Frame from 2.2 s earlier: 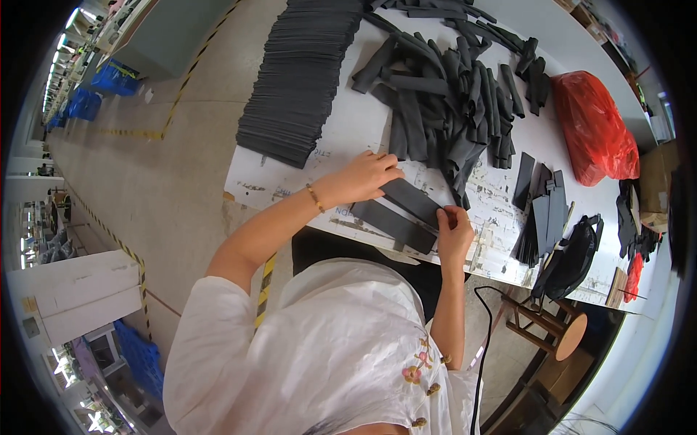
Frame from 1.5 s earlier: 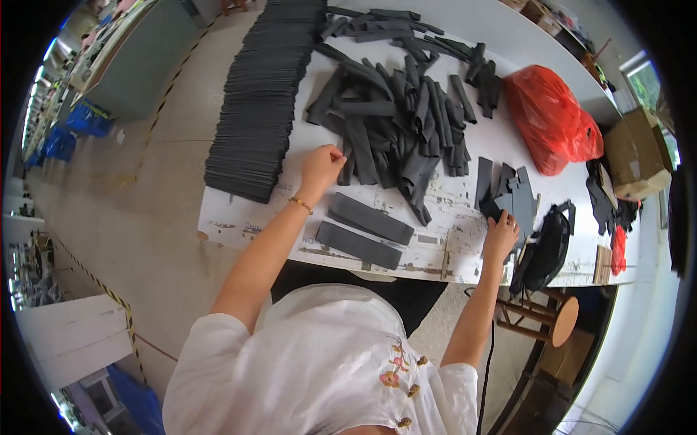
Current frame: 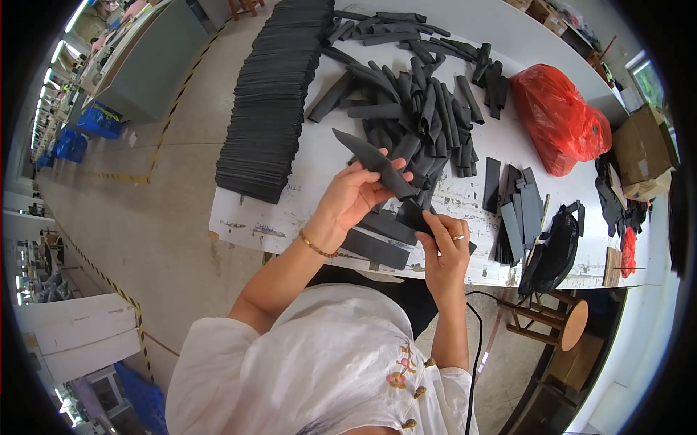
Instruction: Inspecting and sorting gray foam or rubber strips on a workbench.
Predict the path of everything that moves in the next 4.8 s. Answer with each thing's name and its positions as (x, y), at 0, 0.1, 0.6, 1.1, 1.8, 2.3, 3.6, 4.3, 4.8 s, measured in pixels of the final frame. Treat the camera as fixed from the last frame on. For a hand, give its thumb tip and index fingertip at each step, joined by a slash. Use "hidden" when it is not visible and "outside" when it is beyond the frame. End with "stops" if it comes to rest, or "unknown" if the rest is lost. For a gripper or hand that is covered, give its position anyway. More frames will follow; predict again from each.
dark gray fabric sleeve: (375, 162) (376, 164) (372, 172) (367, 167) (362, 168) (355, 178) (339, 183) (338, 182) (360, 194)
stiff black insert strip: (431, 225) (433, 226) (439, 225) (440, 222) (418, 214) (394, 221) hidden hidden hidden
left hand: (376, 171)/(385, 151) (378, 167)/(391, 154) (381, 172)/(387, 161) (378, 172)/(384, 152) (382, 177)/(380, 153) (392, 187)/(402, 182) (370, 181)/(391, 179) (364, 174)/(390, 169) (324, 168)/(339, 162)
right hand: (420, 235)/(428, 214) (422, 230)/(426, 212) (427, 227)/(425, 212) (427, 221)/(425, 205) (407, 217)/(416, 197) (392, 224)/(396, 214) (395, 222)/(398, 220) (389, 208)/(395, 211) (403, 214)/(409, 214)

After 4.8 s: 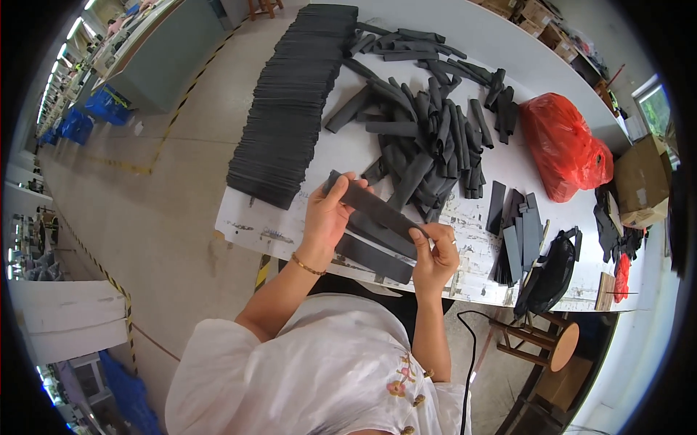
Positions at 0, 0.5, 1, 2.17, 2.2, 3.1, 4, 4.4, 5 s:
dark gray fabric sleeve: (378, 209) (386, 214) (376, 253) (378, 264) stops
dark gray fabric sleeve: (378, 170) (378, 170) (378, 170) (378, 180) (376, 180) (377, 182) (361, 185) (356, 186) (357, 191)
stiff black insert strip: (513, 252) (513, 252) (513, 252) (522, 240) (520, 237) (434, 238) (400, 235) (392, 236) hidden
left hand: (342, 179)/(356, 174) (351, 183)/(361, 181) (351, 229)/(349, 226) (377, 178)/(381, 183) (373, 178)/(379, 182) (384, 189)/(380, 183) (403, 205)/(400, 183) (392, 198)/(406, 198) (392, 202)/(404, 201)
right hand: (415, 231)/(421, 231) (432, 226)/(427, 227) (415, 263)/(420, 266) (518, 253)/(521, 253) (523, 252)/(526, 251) (414, 232)/(421, 221) (387, 237)/(409, 212) (395, 243)/(406, 230) (397, 248)/(403, 245)

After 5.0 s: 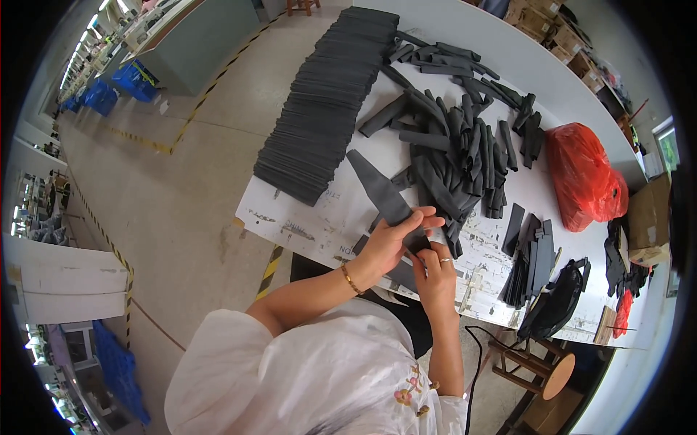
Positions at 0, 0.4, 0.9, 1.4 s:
left hand: (419, 212)/(430, 212) (419, 200)/(422, 210) (407, 199)/(415, 202) (397, 191)/(416, 195)

